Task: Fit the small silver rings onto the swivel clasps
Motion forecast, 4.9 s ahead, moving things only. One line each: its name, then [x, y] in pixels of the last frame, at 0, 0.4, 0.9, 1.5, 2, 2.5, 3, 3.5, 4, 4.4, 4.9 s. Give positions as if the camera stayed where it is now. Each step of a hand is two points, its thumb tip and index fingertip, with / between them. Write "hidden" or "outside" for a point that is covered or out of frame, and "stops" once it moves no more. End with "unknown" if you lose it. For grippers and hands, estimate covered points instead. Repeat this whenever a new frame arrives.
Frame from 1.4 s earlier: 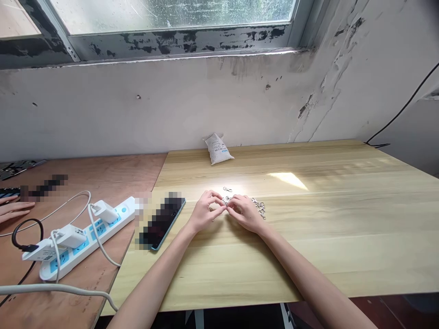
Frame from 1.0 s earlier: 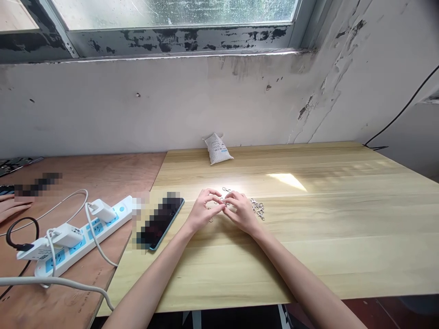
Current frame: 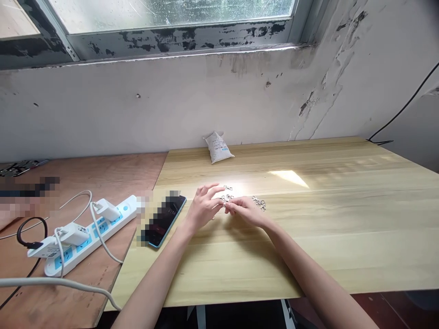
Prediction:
silver swivel clasp: [226, 203] [232, 190] hidden hidden hidden hidden hidden hidden hidden hidden hidden
small silver ring: hidden hidden [211, 209] [215, 200] [215, 197] [218, 200] [219, 202] [220, 203] [218, 201] [218, 203] [221, 203]
silver swivel clasp: hidden hidden [254, 199] [241, 196] [219, 199] [222, 201] stops
left hand: [222, 203]/[224, 207] [211, 207]/[209, 206] [213, 207]/[210, 208] [215, 199]/[215, 201] [215, 198]/[220, 196] [216, 200]/[215, 200] [219, 204]/[222, 202] [220, 204]/[221, 205] [216, 199]/[217, 202] [218, 205]/[222, 200] [219, 206]/[223, 203]
right hand: [226, 203]/[227, 215] [235, 191]/[234, 198] [257, 200]/[261, 209] [243, 198]/[241, 197] [220, 204]/[217, 200] [223, 201]/[221, 201] [225, 201]/[221, 202] stops

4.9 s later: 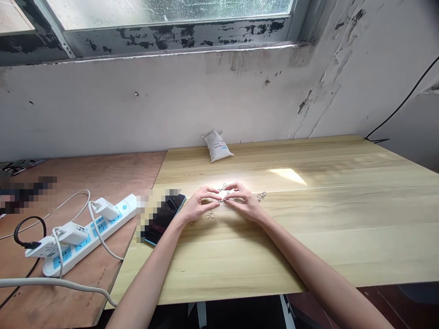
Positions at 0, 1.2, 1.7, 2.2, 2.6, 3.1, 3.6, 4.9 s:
silver swivel clasp: hidden hidden hidden hidden [261, 210] [259, 210] [245, 212] [216, 214]
left hand: [219, 204]/[223, 201] [222, 204]/[224, 201] [221, 201]/[221, 203] [213, 205]/[216, 202] [213, 213]/[213, 214] [210, 213]/[209, 212] [212, 216]/[212, 214] [210, 217]/[210, 215]
right hand: [226, 201]/[222, 201] [228, 198]/[225, 198] [225, 202]/[222, 202] [228, 198]/[226, 195] [264, 201]/[260, 202] [269, 210]/[266, 219] [251, 214]/[250, 216] [217, 213]/[220, 215]

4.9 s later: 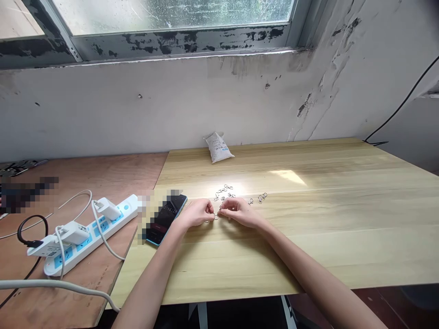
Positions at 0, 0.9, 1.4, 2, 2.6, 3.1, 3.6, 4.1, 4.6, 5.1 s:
small silver ring: [215, 216] [217, 211] [219, 204] [218, 202] [219, 198] [220, 199] stops
silver swivel clasp: [218, 214] [220, 211] [224, 204] [227, 200] [224, 198] [232, 195] [228, 195] stops
left hand: [211, 217]/[212, 215] [218, 210]/[215, 212] [219, 204]/[220, 207] [215, 201]/[217, 204] [219, 199]/[218, 201] [220, 199]/[221, 202] stops
right hand: [219, 213]/[222, 215] [220, 209]/[221, 212] [224, 202]/[225, 205] [229, 199]/[230, 201] [232, 196]/[232, 197] [234, 191]/[233, 193] [230, 196]/[228, 196] stops

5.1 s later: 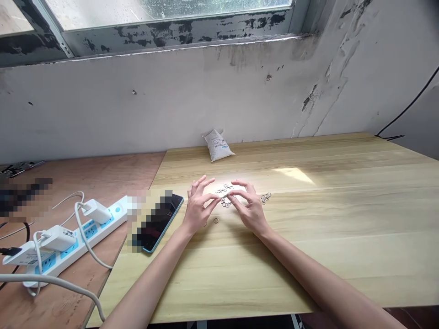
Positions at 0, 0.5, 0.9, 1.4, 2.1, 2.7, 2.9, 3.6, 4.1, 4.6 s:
silver swivel clasp: hidden hidden hidden hidden hidden hidden hidden [253, 203] [253, 203] [242, 201]
left hand: [220, 198]/[221, 200] [217, 195]/[218, 197] [217, 194]/[217, 198] [222, 203]/[222, 205] [223, 206]/[221, 206] [218, 201]/[219, 203] [219, 201]/[221, 201] [216, 197]/[217, 200] [213, 207]/[214, 209] [218, 216]/[218, 220]
right hand: [229, 195]/[227, 196] [229, 197]/[225, 197] [227, 199]/[224, 201] [228, 198]/[227, 202] [228, 201]/[226, 206] [228, 198]/[227, 203] [228, 198]/[227, 202] [223, 199]/[223, 207] [255, 197]/[253, 199] [244, 201]/[248, 209]

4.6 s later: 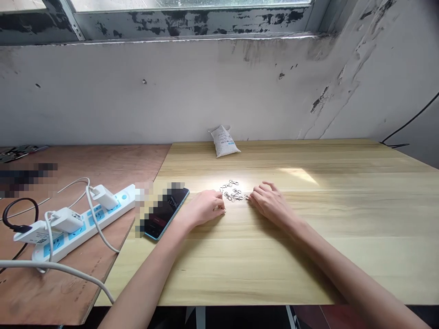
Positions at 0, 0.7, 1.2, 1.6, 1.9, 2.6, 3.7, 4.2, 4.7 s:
small silver ring: [223, 213] [227, 199] [231, 194] [229, 193] [229, 193] [228, 193] [229, 193] [230, 192] [229, 189]
silver swivel clasp: [248, 196] [236, 196] [234, 194] [236, 192] [236, 193] [237, 191] [235, 195] [235, 194] [237, 192]
left hand: [224, 209]/[223, 213] [226, 200]/[228, 202] [232, 196]/[230, 196] [230, 194]/[229, 194] [228, 195]/[227, 195] [228, 194]/[227, 194] [229, 194]/[228, 196] [230, 192]/[229, 195] [230, 188]/[231, 193]
right hand: [250, 196]/[253, 205] [238, 199]/[238, 201] [233, 196]/[231, 201] [238, 195]/[236, 198] [239, 196]/[235, 197] [239, 194]/[236, 195] [236, 198]/[233, 200] [237, 195]/[234, 197] [238, 193]/[236, 197]

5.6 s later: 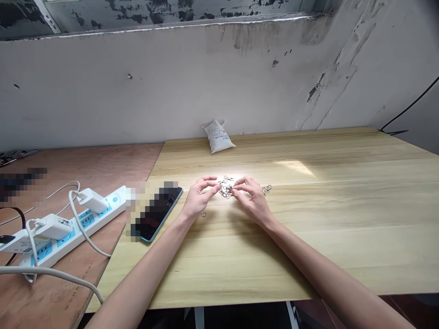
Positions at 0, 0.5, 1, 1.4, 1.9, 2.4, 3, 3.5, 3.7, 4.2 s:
left hand: [221, 186]/[221, 188] [222, 187]/[221, 189] [220, 188]/[221, 190] [219, 191]/[221, 193] [222, 192]/[224, 192] [221, 190]/[224, 189] [219, 194]/[222, 195] [221, 191]/[223, 192] [220, 191]/[221, 192] [222, 195]/[222, 195]

